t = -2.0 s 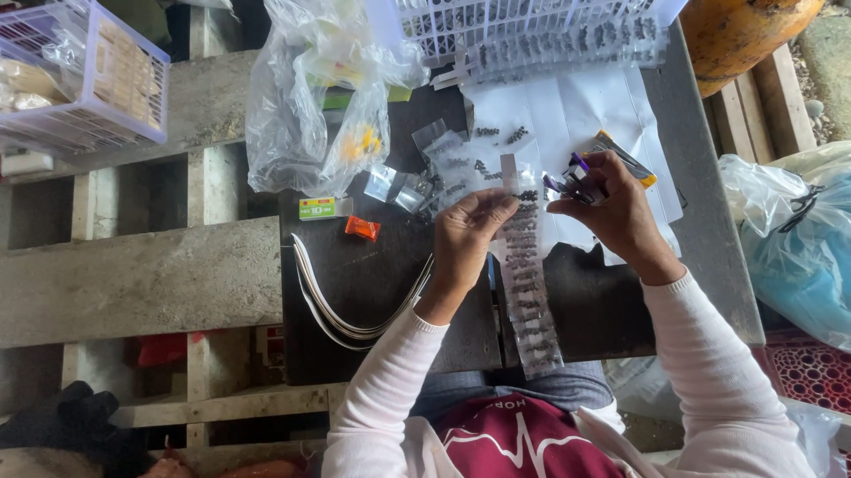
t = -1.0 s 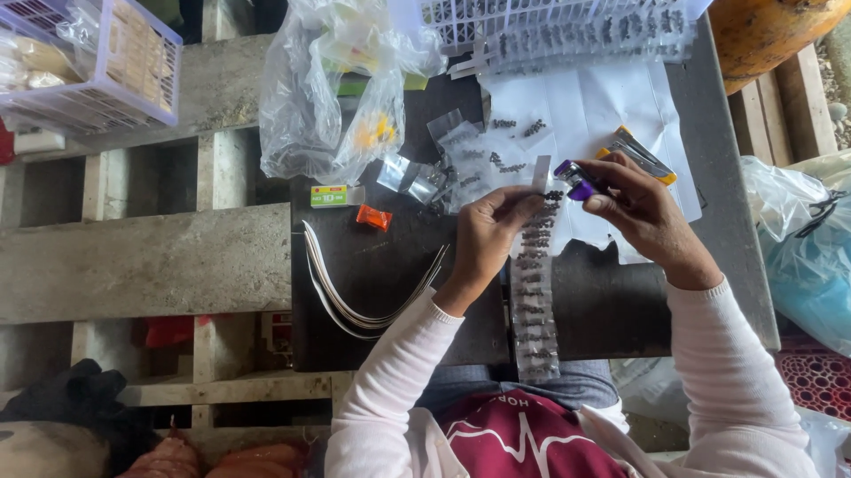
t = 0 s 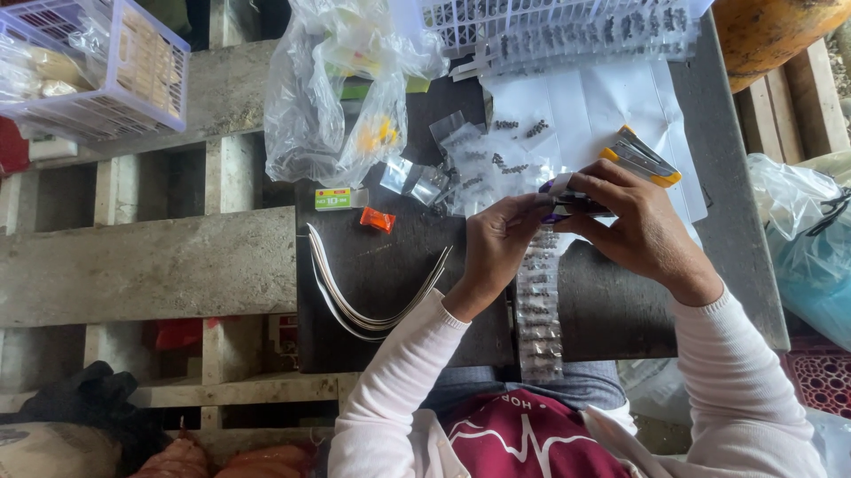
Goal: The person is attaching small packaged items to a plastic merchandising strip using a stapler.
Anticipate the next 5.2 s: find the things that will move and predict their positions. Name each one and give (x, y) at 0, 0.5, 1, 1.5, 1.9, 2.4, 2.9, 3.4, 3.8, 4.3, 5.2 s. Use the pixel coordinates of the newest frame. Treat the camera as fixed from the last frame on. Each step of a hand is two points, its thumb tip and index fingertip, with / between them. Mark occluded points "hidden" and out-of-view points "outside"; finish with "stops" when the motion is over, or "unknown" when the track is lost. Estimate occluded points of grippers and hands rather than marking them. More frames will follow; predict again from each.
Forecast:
strip of small plastic packets: (537, 281) (538, 281) (537, 283) (536, 283) (538, 284) (533, 287) (531, 289) (532, 294) stops
purple stapler: (574, 203) (575, 204) (572, 202) (572, 204) (572, 205) (588, 201) (613, 191) (609, 184) (605, 178) (620, 183) (649, 193)
left hand: (544, 209)/(547, 195) (544, 209)/(546, 196) (543, 210)/(547, 196) (546, 214)/(549, 200) (548, 214)/(552, 201) (554, 214)/(554, 203) (545, 212)/(542, 206) (558, 211)/(555, 208) (561, 218)/(561, 215) (569, 227)/(570, 216) (562, 220)/(556, 206)
right hand: (552, 221)/(557, 194) (555, 220)/(559, 198) (552, 219)/(559, 196) (552, 220)/(565, 208) (555, 213)/(561, 206) (577, 218)/(570, 184) (596, 210)/(613, 167) (562, 208)/(559, 200) (560, 209)/(568, 218) (574, 223)/(575, 212) (600, 208)/(608, 168)

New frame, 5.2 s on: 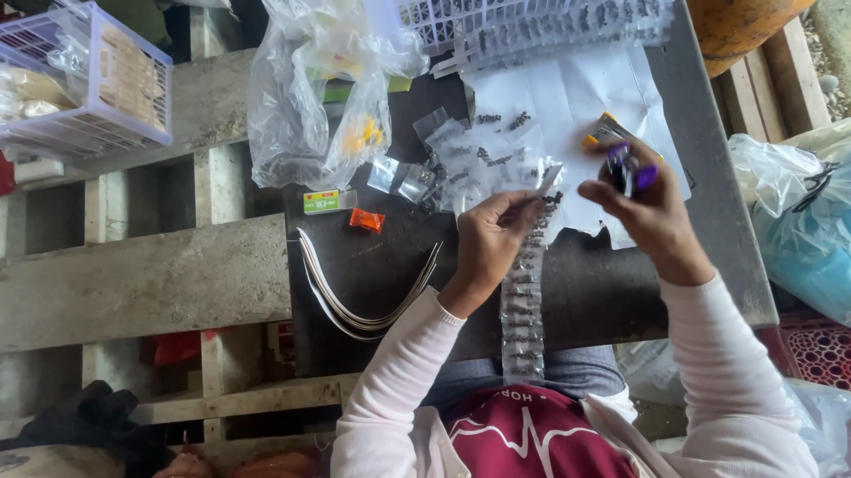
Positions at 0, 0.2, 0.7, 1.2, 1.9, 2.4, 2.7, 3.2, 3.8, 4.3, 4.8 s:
purple stapler: (628, 173) (596, 189) (598, 189) (593, 188) (581, 202) (576, 201) (576, 200) (582, 194) (576, 206) (829, 164) (767, 143)
left hand: (545, 205)/(539, 192) (545, 205)/(541, 199) (550, 208)/(547, 200) (558, 209)/(552, 202) (537, 199)/(535, 198) (536, 206)/(536, 205) (538, 210)/(537, 208) (540, 212)/(541, 208) (540, 208)/(541, 209) (542, 210)/(543, 209) (535, 205)/(537, 200)
right hand: (580, 190)/(587, 151) (546, 195)/(558, 187) (558, 197)/(563, 188) (561, 198)/(565, 192) (557, 198)/(569, 198) (549, 200)/(555, 207) (551, 204)/(553, 210) (553, 208)/(556, 217) (561, 205)/(562, 208) (807, 161)/(821, 158) (695, 160)/(749, 124)

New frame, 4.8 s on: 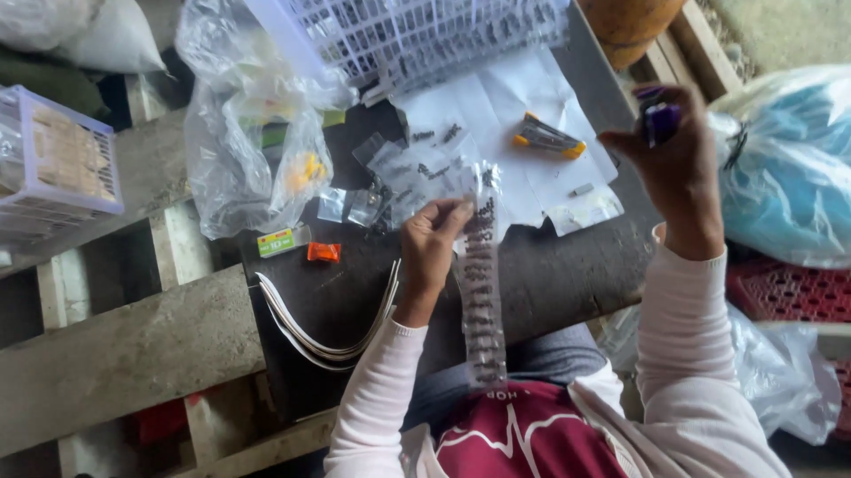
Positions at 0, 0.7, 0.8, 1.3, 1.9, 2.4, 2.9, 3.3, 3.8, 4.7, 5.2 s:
purple stapler: (657, 117) (608, 171) (577, 171) (556, 184) (573, 146) (507, 187) (588, 255) (613, 226) (514, 199) (493, 202) (485, 202)
left hand: (470, 209)/(472, 203) (490, 203)/(488, 206) (488, 202)/(485, 204) (486, 203)/(484, 204) (472, 205)/(474, 201) (471, 207)/(471, 201) (481, 207)/(481, 201) (484, 211)/(485, 207) (479, 211)/(479, 204) (472, 211)/(471, 199) (469, 213)/(467, 199)
right hand: (602, 142)/(638, 103) (586, 179)/(592, 159) (573, 177)/(572, 158) (569, 182)/(555, 165) (552, 169)/(551, 130) (506, 211)/(480, 167) (577, 281)/(564, 278) (607, 256)/(584, 228) (508, 220)/(490, 186) (481, 224)/(471, 196) (475, 221)/(465, 192)

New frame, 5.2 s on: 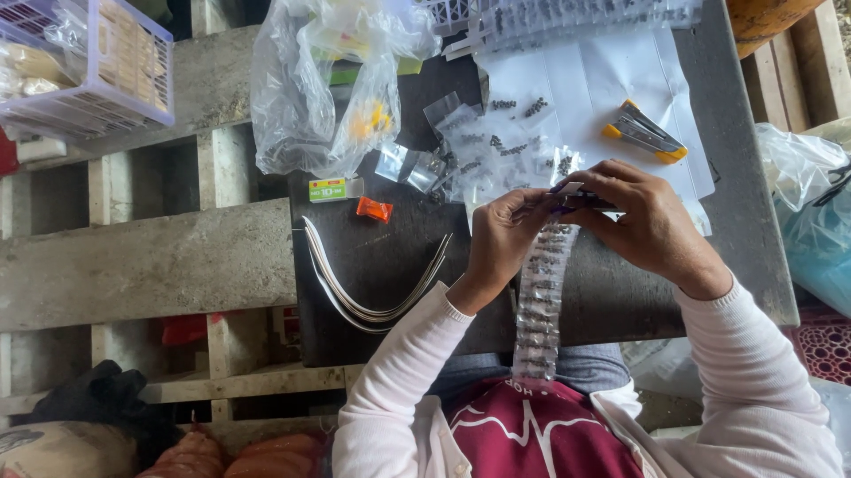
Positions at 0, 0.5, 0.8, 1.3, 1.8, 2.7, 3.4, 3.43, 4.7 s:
strip of small plastic packets: (541, 281) (541, 282) (538, 282) (520, 282) (519, 277) (522, 280) (510, 285) (509, 288) (464, 300)
purple stapler: (580, 200) (579, 195) (577, 195) (585, 196) (610, 178) (608, 175) (598, 222) (593, 227) (522, 245)
left hand: (556, 207)/(555, 191) (555, 201)/(556, 190) (555, 203)/(555, 193) (553, 201)/(555, 198) (544, 197)/(547, 197) (556, 202)/(557, 204) (522, 193)/(516, 187) (521, 196)/(515, 190) (361, 251)/(375, 257)
right hand: (563, 219)/(558, 184) (560, 209)/(561, 187) (556, 207)/(559, 186) (562, 214)/(562, 189) (617, 158)/(581, 147) (557, 190)/(571, 164) (566, 246)/(565, 204) (558, 253)/(558, 209) (509, 245)/(485, 218)

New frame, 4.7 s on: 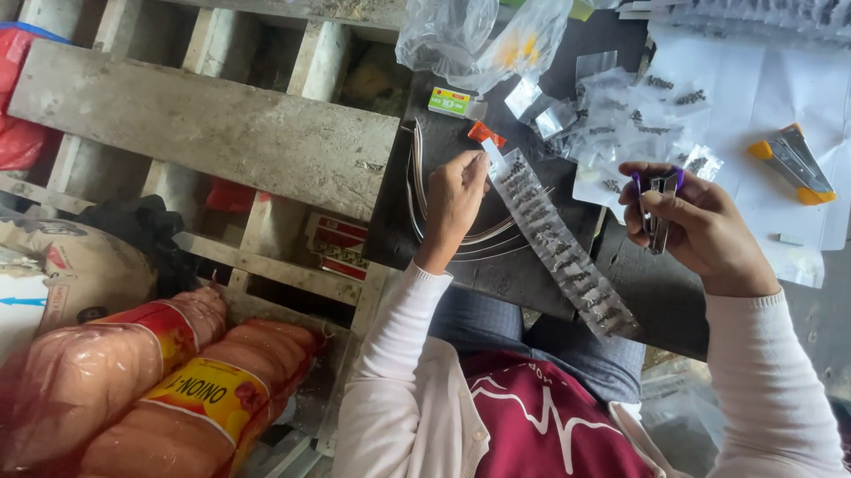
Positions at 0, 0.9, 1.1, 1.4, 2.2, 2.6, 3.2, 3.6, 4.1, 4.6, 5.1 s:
strip of small plastic packets: (557, 244) (570, 239) (570, 239) (546, 227) (618, 320) (605, 311) (579, 280) (579, 284) (629, 258) (634, 249) (634, 249)
purple stapler: (657, 206) (628, 198) (668, 193) (602, 266) (670, 271) (662, 288) (629, 284) (626, 289) (735, 268) (628, 264) (617, 271)
left hand: (486, 157)/(491, 171) (620, 209)/(614, 177) (517, 168)/(521, 142) (476, 156)/(470, 138) (631, 292)/(659, 263) (596, 245)/(607, 225) (554, 212)/(556, 175) (562, 218)/(571, 197) (568, 210)/(566, 186) (617, 264)/(628, 237) (638, 297)/(637, 228)
right hand: (647, 199)/(626, 170) (638, 205)/(631, 185) (667, 205)/(653, 164) (581, 322)/(589, 226) (617, 281)/(594, 245) (620, 311)/(605, 270) (573, 284)/(594, 250) (572, 284)/(592, 255) (675, 269)/(724, 222) (620, 278)/(620, 244) (602, 275)/(629, 241)

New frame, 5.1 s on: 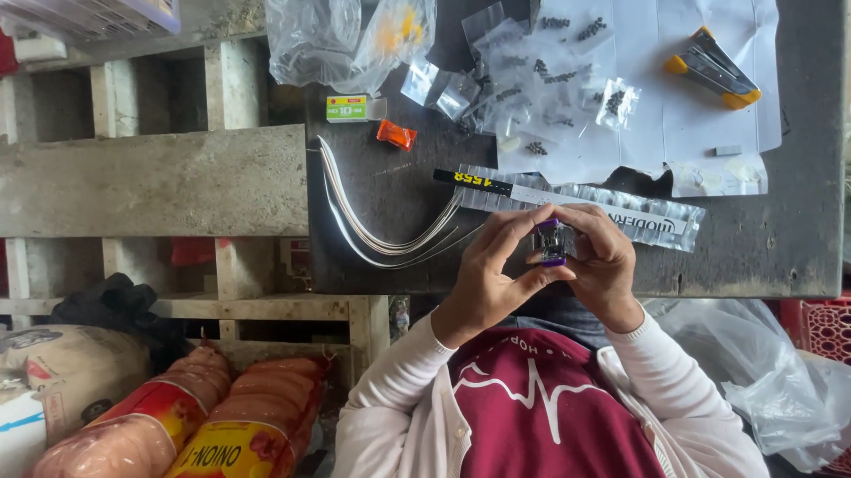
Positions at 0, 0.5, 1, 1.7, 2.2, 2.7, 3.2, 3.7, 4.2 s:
purple stapler: (552, 243) (541, 238) (552, 226) (556, 231) (558, 248) (566, 244) stops
yellow stapler: (714, 68) (714, 68) (714, 68) (714, 68) (714, 68) (713, 66) (644, 131) (617, 151) (622, 151)
left hand: (569, 273)/(546, 204) (551, 254)/(545, 215) (540, 245)/(529, 206) (537, 238)/(538, 211) (525, 235)/(531, 214) (588, 192)/(608, 181) (647, 180)/(664, 94) (623, 166)/(645, 114) (625, 162)/(631, 114)
right hand: (536, 254)/(553, 210) (535, 249)/(545, 220) (544, 242)/(570, 204) (554, 240)/(569, 214) (561, 266)/(551, 258) (712, 92)/(757, 51) (653, 141)/(680, 93) (629, 149)/(640, 113) (627, 152)/(637, 115)

